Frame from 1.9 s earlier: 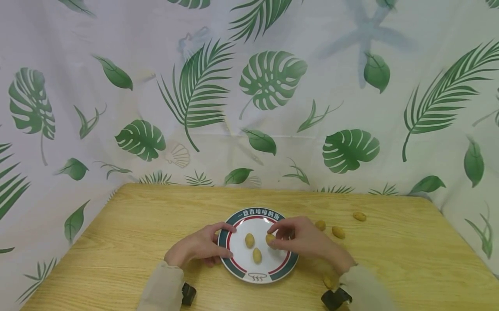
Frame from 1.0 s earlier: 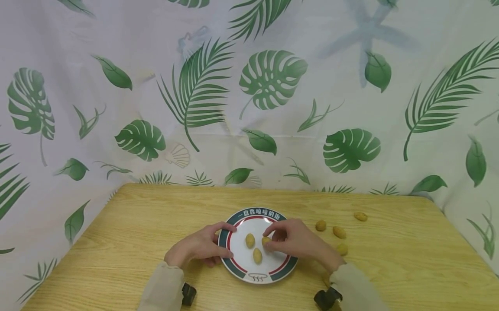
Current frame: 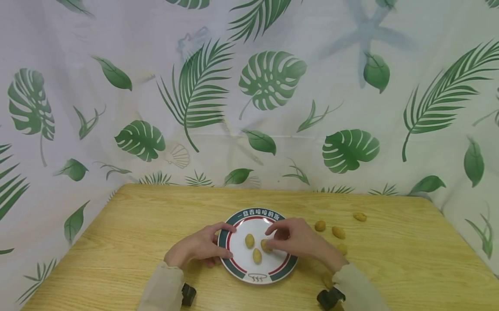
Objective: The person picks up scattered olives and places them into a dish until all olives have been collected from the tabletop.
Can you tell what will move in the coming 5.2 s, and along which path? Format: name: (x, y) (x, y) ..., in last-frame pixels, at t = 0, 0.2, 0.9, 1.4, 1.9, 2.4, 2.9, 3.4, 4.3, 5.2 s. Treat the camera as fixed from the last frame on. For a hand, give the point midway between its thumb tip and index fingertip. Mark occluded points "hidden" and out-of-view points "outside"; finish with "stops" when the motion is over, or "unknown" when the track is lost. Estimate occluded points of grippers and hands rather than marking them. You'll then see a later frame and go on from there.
right hand: (272, 234) (275, 232) (288, 233) (301, 235) (310, 237) (317, 244) (328, 244) (338, 249) (340, 257) (340, 259)

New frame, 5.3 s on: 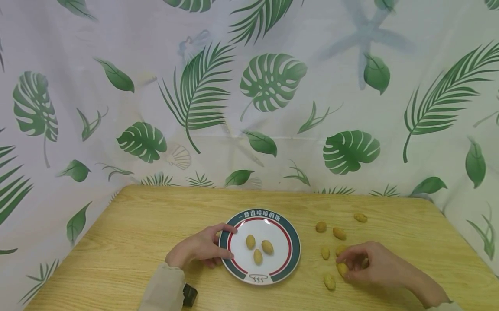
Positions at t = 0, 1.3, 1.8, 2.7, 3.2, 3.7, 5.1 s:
yellow-green olive: (343, 270) (321, 250) (313, 246) (299, 242) (293, 242) (286, 242) (280, 246)
right hand: (340, 259) (321, 241) (314, 239) (301, 236) (295, 236) (289, 236) (283, 239)

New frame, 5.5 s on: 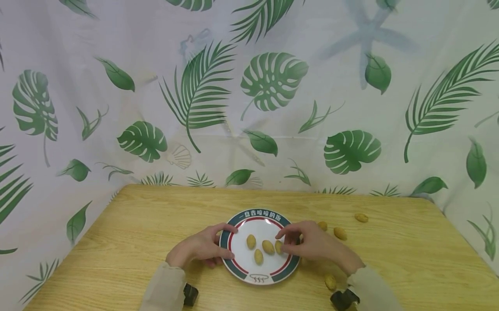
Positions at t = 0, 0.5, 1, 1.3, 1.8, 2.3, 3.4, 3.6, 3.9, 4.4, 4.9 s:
right hand: (284, 238) (287, 237) (290, 236) (293, 236) (297, 238) (303, 241) (324, 238) (327, 238) (331, 237) (339, 236) (341, 241)

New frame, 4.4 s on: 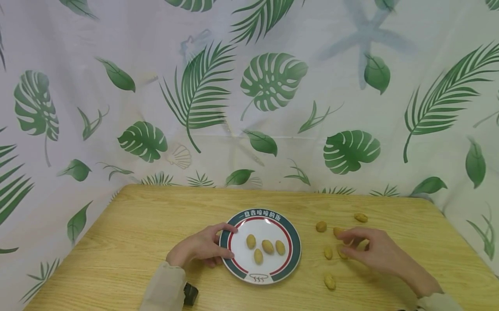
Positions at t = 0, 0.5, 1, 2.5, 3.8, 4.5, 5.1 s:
yellow-green olive: (342, 251) (342, 251) (342, 251) (337, 246) (313, 235) (306, 234) (299, 234)
right hand: (338, 236) (341, 241) (340, 244) (336, 238) (314, 230) (308, 230) (301, 230)

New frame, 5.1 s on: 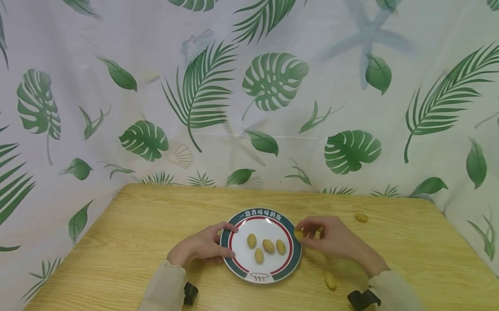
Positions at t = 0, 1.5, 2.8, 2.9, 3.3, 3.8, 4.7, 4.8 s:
yellow-green olive: (299, 234) (286, 234) (282, 233) (279, 233) (278, 229) stops
right hand: (302, 229) (289, 230) (285, 229) (285, 229) (286, 228) (290, 228) (300, 232) (301, 232)

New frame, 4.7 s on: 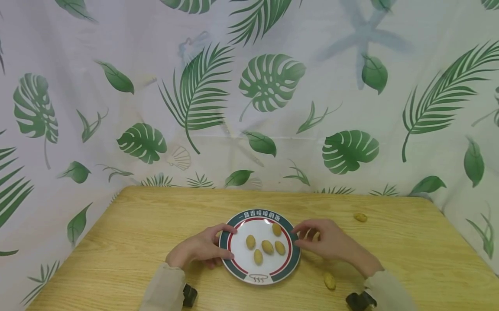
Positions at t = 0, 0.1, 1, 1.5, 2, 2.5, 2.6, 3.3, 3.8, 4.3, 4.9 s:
yellow-green olive: hidden hidden hidden (327, 254) (327, 254) (327, 254) (327, 254) (326, 253) (325, 252) (324, 252) (318, 247)
right hand: (298, 232) (300, 233) (309, 235) (316, 234) (322, 234) (324, 237) (324, 238) (323, 242) (323, 245) (323, 245) (317, 239)

